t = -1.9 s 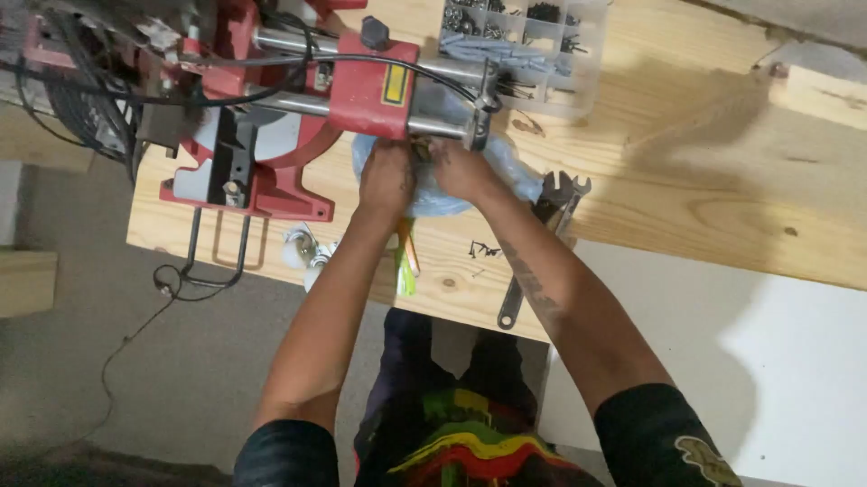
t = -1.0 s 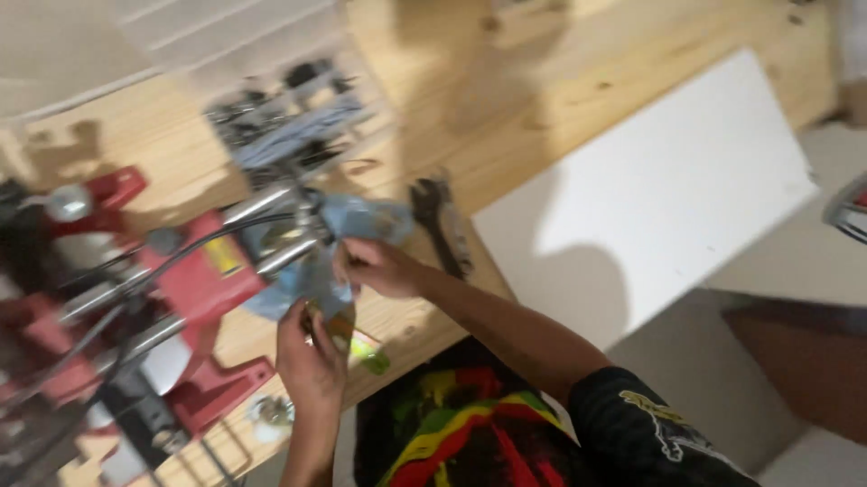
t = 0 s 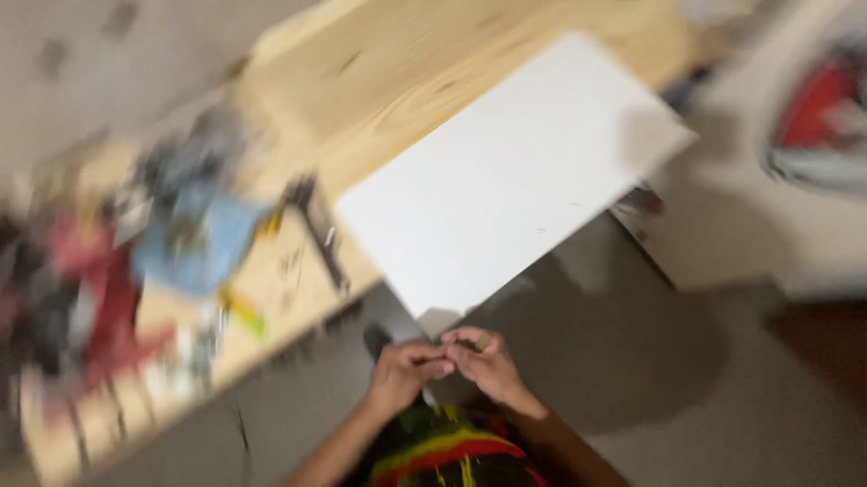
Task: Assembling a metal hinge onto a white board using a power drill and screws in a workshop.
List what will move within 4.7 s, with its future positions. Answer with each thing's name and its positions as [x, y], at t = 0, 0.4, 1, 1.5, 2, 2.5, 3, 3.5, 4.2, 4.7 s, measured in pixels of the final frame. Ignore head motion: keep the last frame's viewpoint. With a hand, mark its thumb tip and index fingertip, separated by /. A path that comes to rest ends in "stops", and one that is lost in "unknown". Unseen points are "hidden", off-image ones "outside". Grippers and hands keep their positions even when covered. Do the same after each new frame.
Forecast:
small brass hinge: [470, 407] [553, 396] [547, 298] [508, 241] [403, 178] stops
small brass hinge: hidden hidden [584, 274] [528, 193] [424, 146] [415, 154] [425, 174] [430, 178] stops
left hand: [452, 366]/[451, 359] [550, 400]/[553, 401] [538, 299]/[540, 292] [499, 254]/[488, 262] [385, 212]/[379, 209] [404, 188]/[404, 186] [396, 194]/[397, 189] [399, 195]/[397, 185] [398, 196]/[400, 191] [397, 192]/[398, 185]
right hand: [448, 348]/[440, 341] [560, 391]/[555, 387] [558, 281]/[553, 276] [522, 227]/[517, 223] [409, 164]/[407, 161] [413, 160]/[400, 165] [412, 167]/[406, 176] [413, 171]/[409, 178] [409, 168]/[440, 163] [407, 167]/[436, 165]

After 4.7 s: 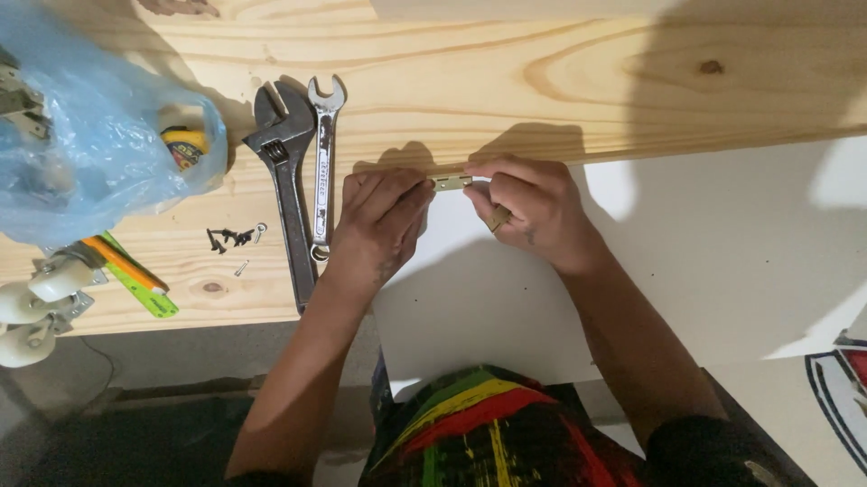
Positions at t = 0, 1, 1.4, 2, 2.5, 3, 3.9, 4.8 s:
left hand: [426, 194]/[434, 187] [427, 192]/[434, 188] [425, 194]/[433, 191] [430, 192]/[427, 180] [432, 193]/[427, 174] [431, 197]/[433, 189] [434, 187]/[434, 181] [433, 175]/[433, 166]

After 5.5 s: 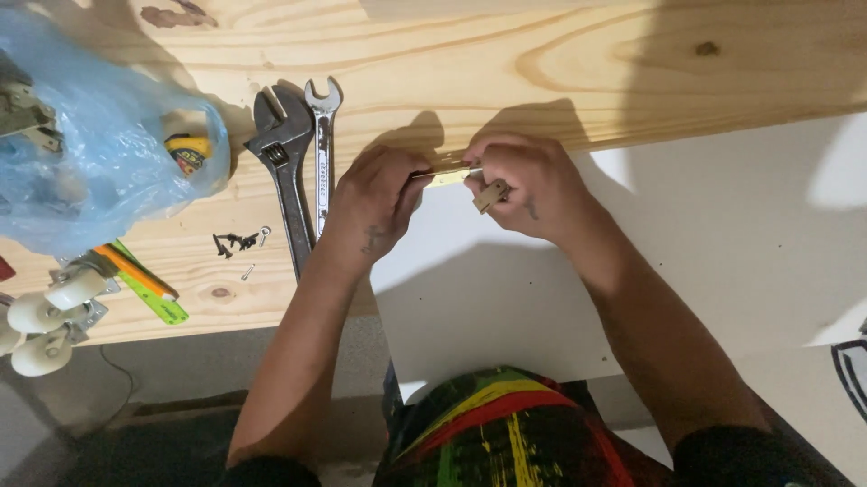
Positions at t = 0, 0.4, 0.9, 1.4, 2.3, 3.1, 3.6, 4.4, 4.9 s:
small brass hinge: [448, 169] [448, 169] [445, 168] [443, 164] [436, 165] stops
small brass hinge: [490, 195] [492, 177] [491, 156] [489, 154] [491, 112] [499, 119] [473, 158] [469, 164] [486, 147]
left hand: [435, 176]/[429, 168] [436, 175]/[426, 166] [418, 180]/[419, 157] [412, 175]/[409, 166] [463, 213]/[461, 181] stops
right hand: [468, 170]/[508, 189] [473, 176]/[511, 177] [471, 182]/[481, 171] [471, 176]/[512, 163] [472, 145]/[522, 137] [483, 115]/[494, 138] [469, 146]/[466, 154] [470, 147]/[463, 159] [467, 138]/[463, 146]

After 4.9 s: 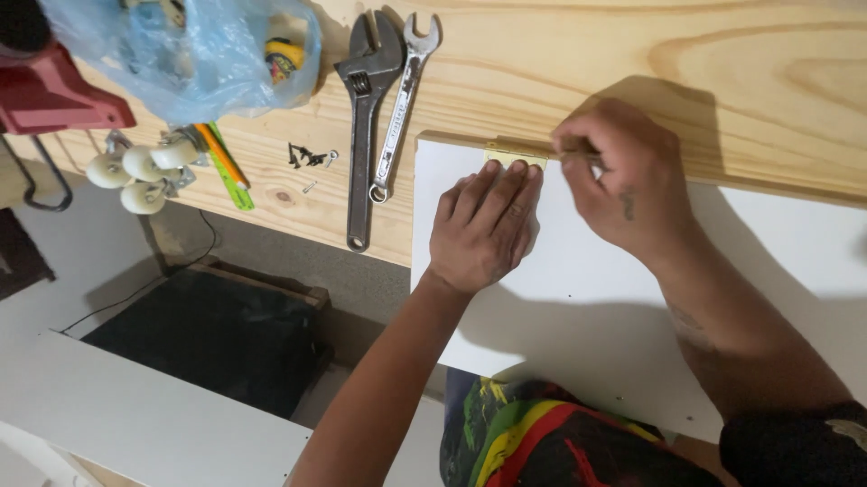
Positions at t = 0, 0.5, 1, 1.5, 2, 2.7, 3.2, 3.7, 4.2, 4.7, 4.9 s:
small brass hinge: [580, 152] [626, 122] [593, 119] [582, 138] [586, 147] [576, 157] [576, 159] [572, 159] [558, 169] [562, 170] [564, 174]
right hand: [563, 135]/[555, 142] [596, 126]/[601, 116] [565, 152]/[572, 128] [570, 145]/[568, 147] [560, 165]/[567, 146] [554, 171]/[561, 159] [553, 168]/[560, 154] [551, 168]/[557, 154] [542, 173]/[541, 159] [547, 169]/[542, 159] [551, 167]/[541, 159]

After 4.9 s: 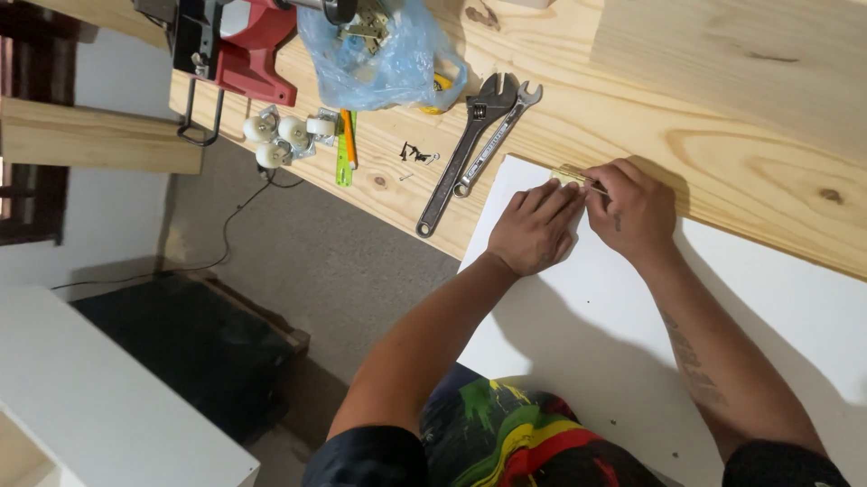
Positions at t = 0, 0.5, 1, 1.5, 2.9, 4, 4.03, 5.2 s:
right hand: [589, 182]/[584, 175] [596, 184]/[589, 187] [597, 179]/[598, 185] [598, 174]/[604, 182] [598, 182]/[599, 174] [598, 182]/[597, 171] [599, 182]/[597, 171] [599, 188]/[594, 186]

